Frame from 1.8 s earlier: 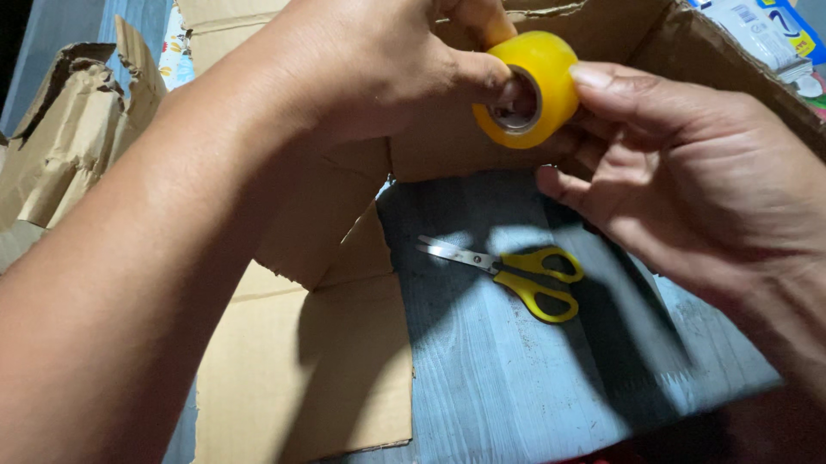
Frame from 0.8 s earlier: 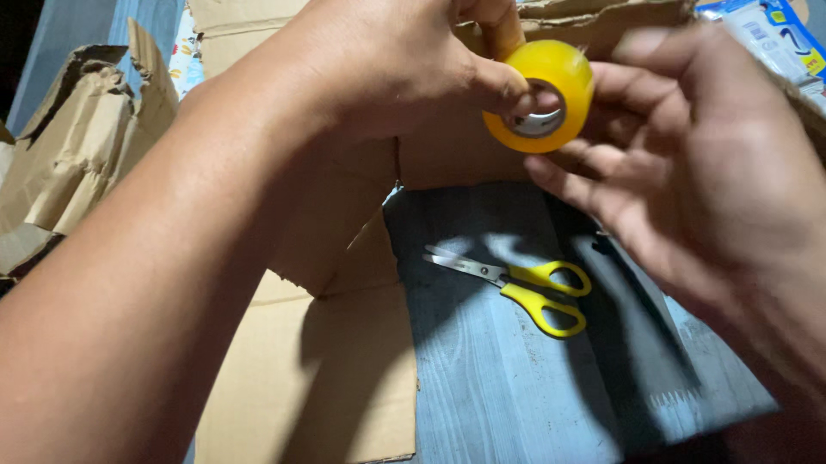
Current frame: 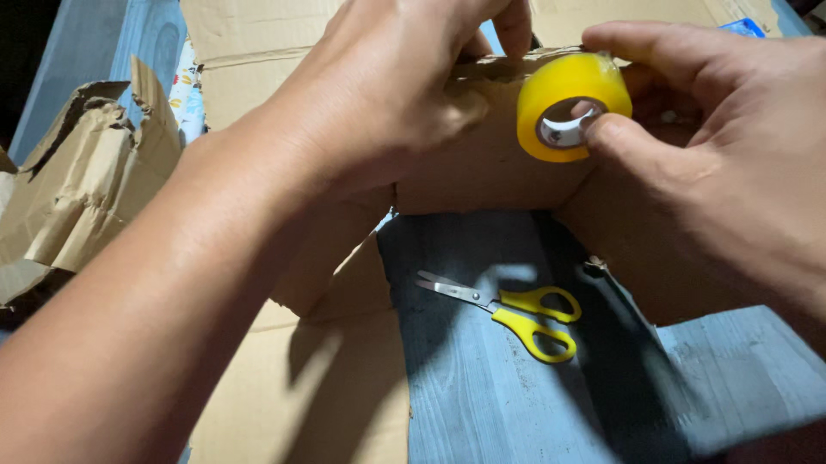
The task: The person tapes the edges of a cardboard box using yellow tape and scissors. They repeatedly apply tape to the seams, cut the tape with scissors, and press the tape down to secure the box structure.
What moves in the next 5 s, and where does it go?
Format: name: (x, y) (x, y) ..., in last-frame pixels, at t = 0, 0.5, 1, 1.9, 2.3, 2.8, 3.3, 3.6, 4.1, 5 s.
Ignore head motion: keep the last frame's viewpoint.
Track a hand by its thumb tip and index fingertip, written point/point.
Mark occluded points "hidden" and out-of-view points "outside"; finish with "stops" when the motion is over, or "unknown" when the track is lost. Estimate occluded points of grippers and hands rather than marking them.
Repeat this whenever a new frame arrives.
yellow tape roll: (572, 107) (541, 102) (532, 128) (520, 105) (556, 68) (506, 109) (524, 71) (565, 77) outside outside
folded three-panel cardboard: (488, 152) (485, 158) (502, 177) (520, 159) (548, 168) (538, 139) (539, 155) (622, 165) (539, 135) (531, 125)
left hand: (481, 105)/(514, 32) (511, 117)/(513, 43) (506, 142)/(513, 82) (514, 120)/(495, 77) (622, 100)/(513, 119) (507, 162)/(466, 114) (561, 105)/(501, 67) (615, 129)/(537, 82) outside outside
right hand: (589, 116)/(588, 33) (634, 81)/(622, 16) (603, 81)/(605, 49) (572, 82)/(560, 32) (589, 91)/(580, 70) (569, 88)/(587, 13) (569, 87)/(556, 44) (578, 71)/(560, 37) (570, 72)/(547, 27) (557, 71)/(542, 43)

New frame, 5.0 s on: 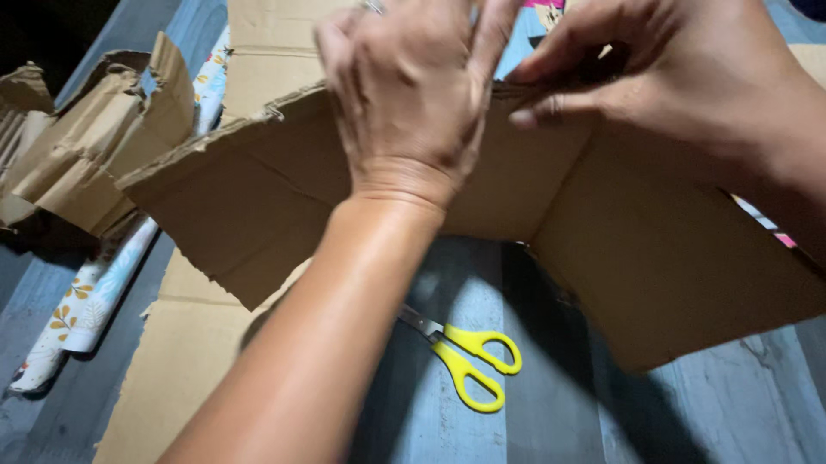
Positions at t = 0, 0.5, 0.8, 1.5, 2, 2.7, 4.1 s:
yellow tape roll: (492, 2) outside outside (488, 3) outside (484, 189) (475, 175)
folded three-panel cardboard: (497, 165) (490, 155) (486, 154) (485, 156) (485, 153) (485, 135) (425, 191)
left hand: outside/(472, 10) (505, 14)/outside (511, 3)/outside (515, 1)/(465, 15) outside/(438, 7) (534, 32)/(475, 16) (458, 145)/(479, 116)
right hand: (533, 116)/(521, 86) (564, 16)/(562, 22) outside/(558, 7) (570, 1)/(567, 10) (586, 19)/(578, 28) (519, 129)/(517, 151) (526, 105)/(525, 110)

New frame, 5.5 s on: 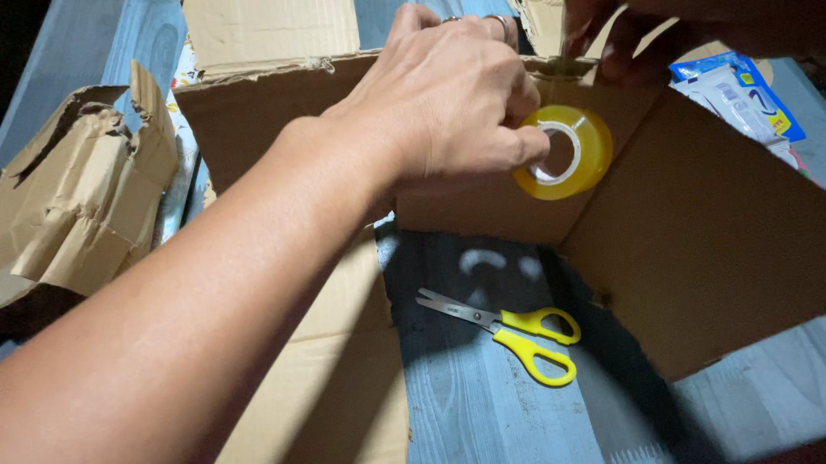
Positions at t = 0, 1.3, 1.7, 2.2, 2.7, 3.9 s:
left hand: (530, 145)/(510, 129) (536, 127)/(507, 126) (541, 127)/(505, 132) (545, 127)/(503, 135) (551, 134)/(498, 135) (543, 138)/(503, 118)

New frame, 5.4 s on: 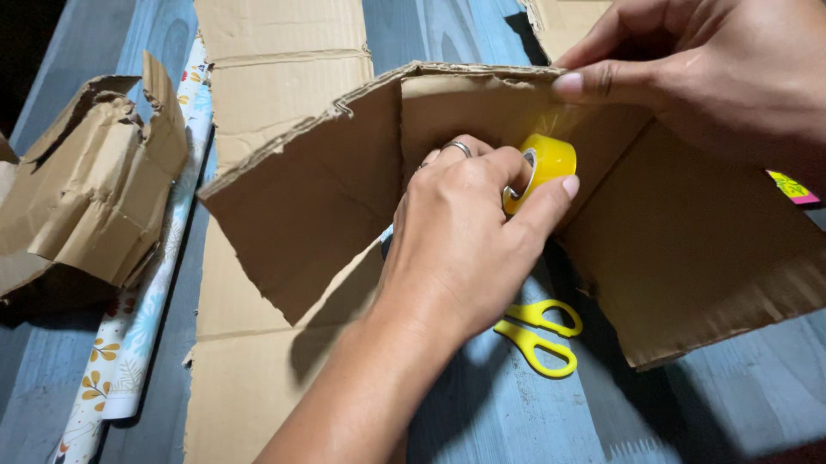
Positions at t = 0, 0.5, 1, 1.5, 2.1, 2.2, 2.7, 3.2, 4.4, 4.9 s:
yellow-handled scissors: (508, 322) (508, 322) (508, 322) (508, 320) (511, 300) (515, 301) (515, 301) (518, 320) (668, 169) (670, 145)
folded three-panel cardboard: (490, 122) (490, 155) (480, 151) (486, 153) (491, 157) (488, 156) (487, 157) (494, 148) (490, 161) (492, 158)
left hand: (569, 177)/(523, 193) (478, 75)/(482, 45) (481, 90)/(468, 58) (481, 87)/(458, 54) (477, 105)/(473, 64) (473, 107)/(470, 67) (466, 102)/(463, 65) (469, 102)/(466, 62) (475, 106)/(473, 71) (478, 105)/(476, 69)
right hand: (567, 88)/(566, 82) (570, 105)/(570, 88) (560, 138)/(552, 100) (507, 332)/(505, 300) (537, 327)/(542, 306) (556, 324)/(545, 298) (563, 327)/(559, 306) (549, 374)/(527, 346) (723, 230)/(712, 180) (745, 196)/(715, 149)

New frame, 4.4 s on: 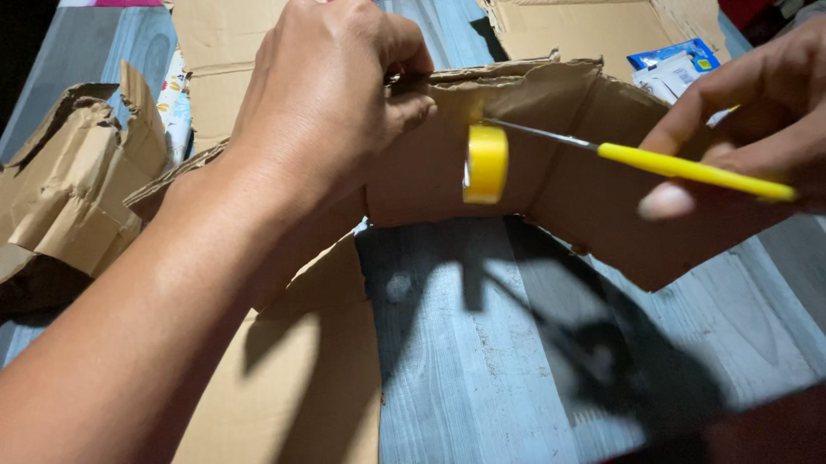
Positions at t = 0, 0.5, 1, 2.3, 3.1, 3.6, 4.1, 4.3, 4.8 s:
yellow tape roll: (485, 164) (485, 164) (485, 164) (485, 164) (398, 269) (424, 222) (464, 150) (471, 72) (470, 78)
yellow-handled scissors: (619, 153) (625, 132) (614, 183) (499, 290) stops
folded three-panel cardboard: (445, 152) (446, 148) (450, 132) (476, 159) (465, 135) (463, 140) (467, 102) (498, 151) (505, 148)
left hand: (427, 101)/(421, 67) (429, 100)/(424, 65) (430, 91)/(425, 59) (442, 115)/(449, 99) (418, 301)/(378, 261) (372, 266)/(378, 261) (471, 178)/(456, 193) (482, 81)/(470, 107) (475, 94)/(460, 120)
right hand: (673, 209)/(664, 163) (697, 177)/(669, 134) (645, 230)/(652, 191) (533, 135)/(537, 92) (518, 118)/(516, 71) (510, 121)/(516, 73) (515, 107)/(521, 60) (508, 91)/(509, 59) (540, 68)/(486, 53)

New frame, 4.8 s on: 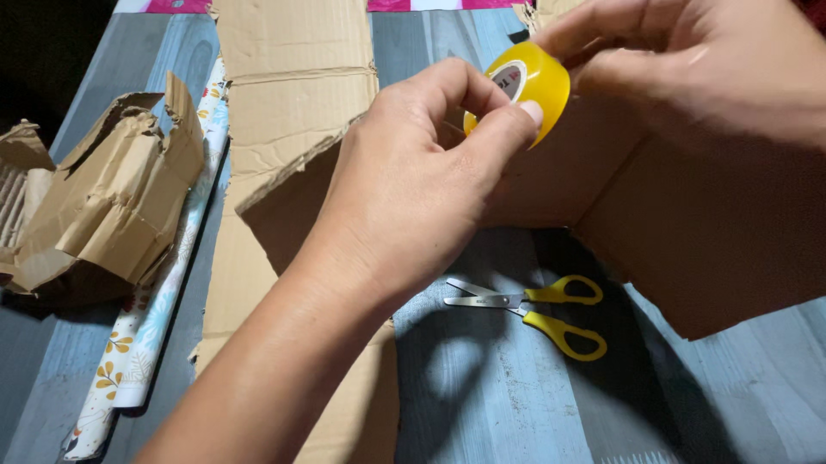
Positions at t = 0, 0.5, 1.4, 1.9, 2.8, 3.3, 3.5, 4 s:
yellow tape roll: (520, 95) (516, 96) (553, 146) (544, 145) (504, 176) (504, 159) (505, 157) (517, 170)
folded three-panel cardboard: (549, 165) (542, 164) (582, 167) (487, 170) (536, 163) (544, 176) (548, 172) (473, 172)
left hand: (522, 111)/(504, 135) (521, 112)/(493, 136) (534, 81)/(506, 186) (442, 116)/(451, 105) (484, 103)/(471, 75) (470, 112)/(449, 82) (474, 118)/(446, 91) (473, 119)/(450, 96)
right hand: (586, 85)/(531, 70) (585, 43)/(544, 70) (577, 32)/(565, 82) (574, 37)/(551, 86) (525, 74)/(531, 91) (522, 56)/(505, 78) (524, 67)/(511, 82) (555, 82)/(544, 90)

